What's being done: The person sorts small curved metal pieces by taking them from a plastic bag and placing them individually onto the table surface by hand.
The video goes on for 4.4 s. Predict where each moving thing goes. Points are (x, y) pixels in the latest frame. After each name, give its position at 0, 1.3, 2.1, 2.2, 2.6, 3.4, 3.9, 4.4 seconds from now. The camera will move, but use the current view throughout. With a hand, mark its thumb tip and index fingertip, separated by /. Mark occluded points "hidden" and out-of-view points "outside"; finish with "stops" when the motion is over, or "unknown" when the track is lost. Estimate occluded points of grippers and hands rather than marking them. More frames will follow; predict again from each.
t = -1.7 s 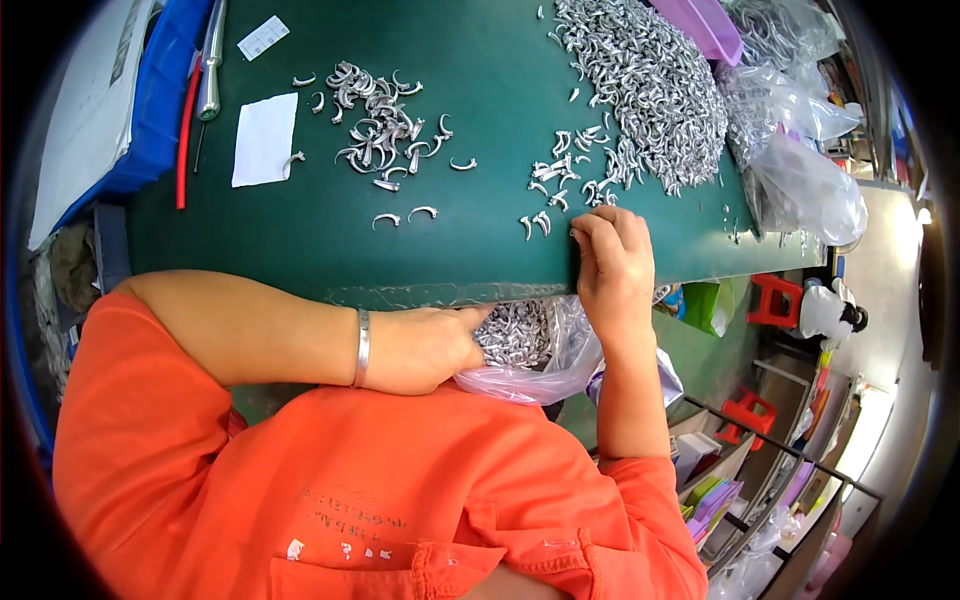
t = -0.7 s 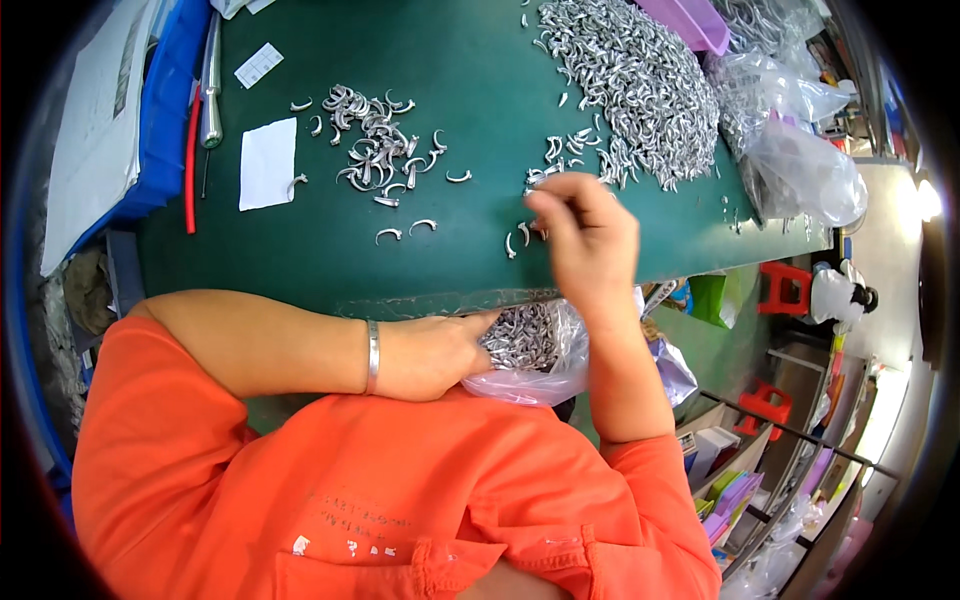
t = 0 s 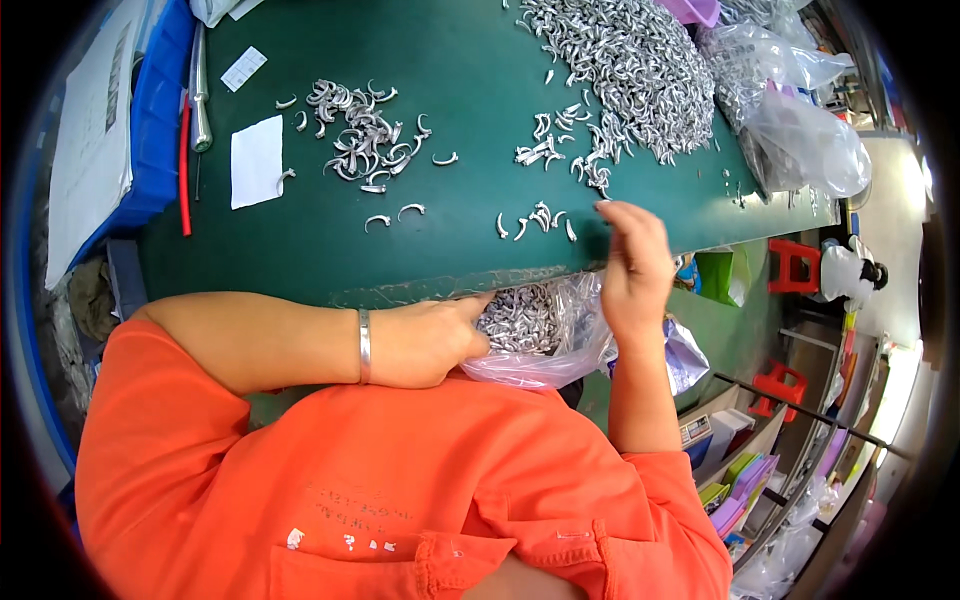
clear pinkish plastic bag of metal pieces: (534, 334) (516, 353) (539, 333) (537, 334) (530, 334) (531, 335) (522, 343) (535, 336)
small curved metal piece: hidden hidden hidden hidden hidden (530, 233) (481, 212) hidden
right hand: (615, 234)/(603, 207) (522, 312)/(498, 285) (627, 225)/(613, 187) (613, 236)/(593, 206) (585, 235)/(575, 220) (564, 261)/(541, 236) (501, 226)/(494, 206) (605, 221)/(575, 187)

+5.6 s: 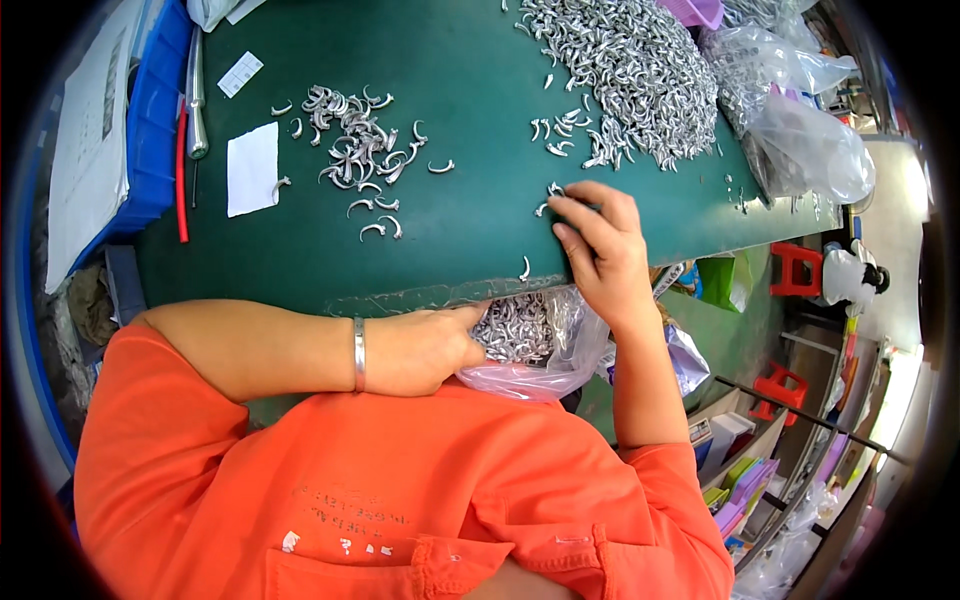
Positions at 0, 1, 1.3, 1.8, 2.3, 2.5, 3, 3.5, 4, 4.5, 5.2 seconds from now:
right hand: (569, 228)/(562, 212) (590, 217)/(556, 182) (572, 221)/(564, 193) (554, 272)/(545, 252) (614, 178)/(595, 139) (600, 192)/(574, 154) (615, 235)/(603, 209) (546, 276)/(540, 258) (544, 243)/(550, 216) (540, 292)/(514, 272) (578, 169)/(554, 135)

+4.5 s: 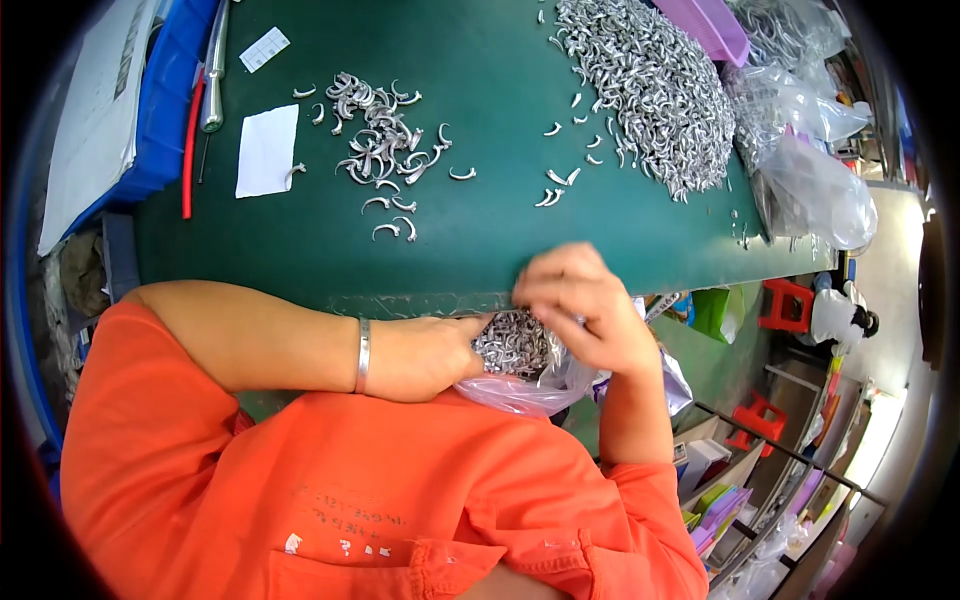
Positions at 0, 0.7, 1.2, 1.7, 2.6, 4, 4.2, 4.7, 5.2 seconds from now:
clear pinkish plastic bag of metal pieces: (525, 360) (532, 357) (534, 355) (538, 355) (522, 355) (536, 353) (552, 347) (551, 352) (533, 353)
right hand: (544, 309)/(523, 288) (594, 191)/(575, 155) (543, 165)/(530, 142) (563, 99)/(557, 67) (573, 331)/(562, 316) (546, 260)/(557, 256) (491, 99)/(491, 95) (585, 194)/(554, 172) (614, 271)/(615, 255)

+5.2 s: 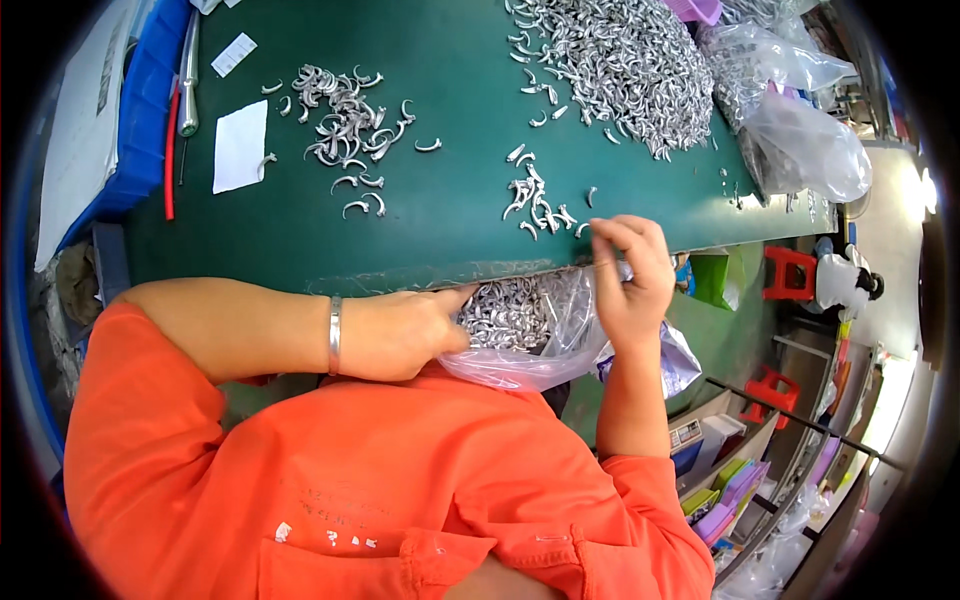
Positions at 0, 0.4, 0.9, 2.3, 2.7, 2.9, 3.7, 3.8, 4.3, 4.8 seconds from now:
small bunch of curved metal pieces: hidden hidden hidden (519, 158) (519, 158) (519, 158) (519, 158) (520, 159) (470, 295) hidden
right hand: (600, 237)/(599, 219) (598, 239)/(603, 230) (562, 277)/(562, 259) (549, 223)/(548, 203) (528, 233)/(526, 215) (546, 244)/(541, 229) (579, 173)/(579, 157) (539, 175)/(540, 157) (521, 286)/(495, 270) (415, 90)/(404, 74)

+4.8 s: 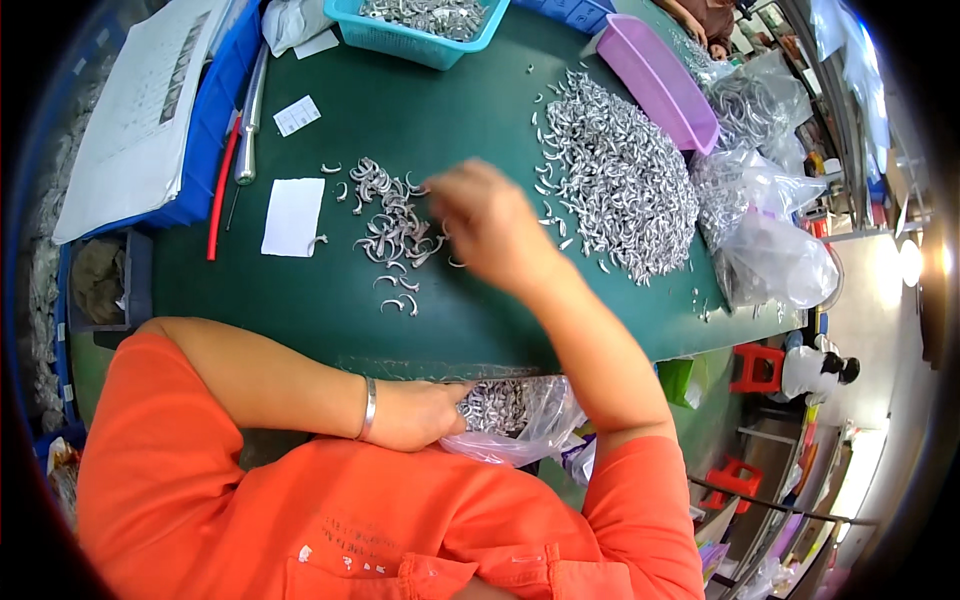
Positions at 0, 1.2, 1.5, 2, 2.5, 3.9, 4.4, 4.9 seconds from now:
right hand: (456, 202)/(449, 186) (571, 345)/(572, 337) (554, 333)/(556, 325) (524, 81)/(507, 76) (599, 331)/(587, 307) (558, 317)/(540, 302) (556, 364)/(561, 354) (536, 359)/(544, 347)

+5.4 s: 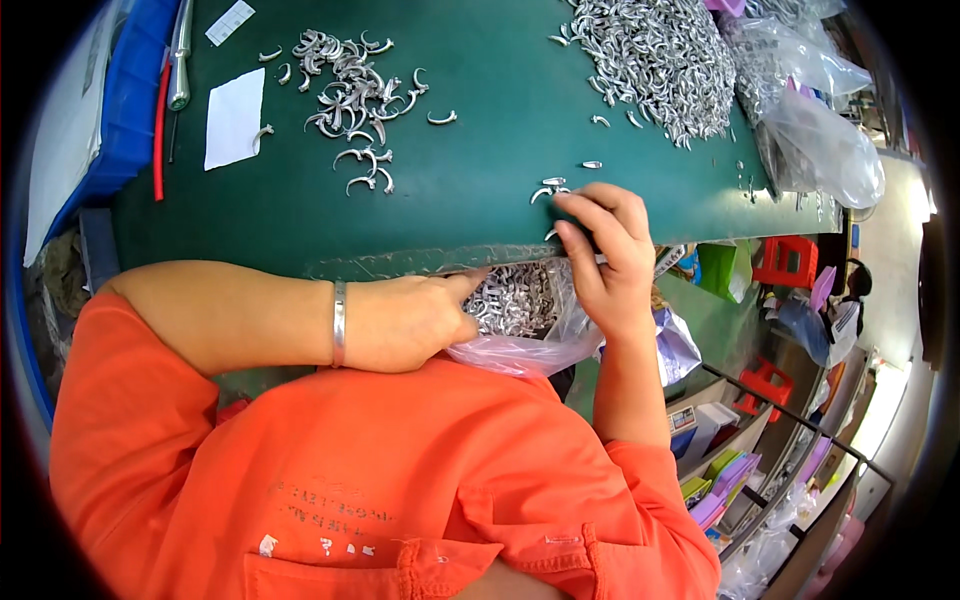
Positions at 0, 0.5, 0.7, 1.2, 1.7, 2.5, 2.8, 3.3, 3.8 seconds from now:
right hand: (557, 230)/(563, 215) (573, 218)/(572, 201) (545, 208)/(544, 182) (551, 240)/(548, 234) (625, 122)/(604, 94) (591, 232)/(596, 218) (579, 240)/(579, 221) (582, 237)/(580, 215) (576, 226)/(580, 213)

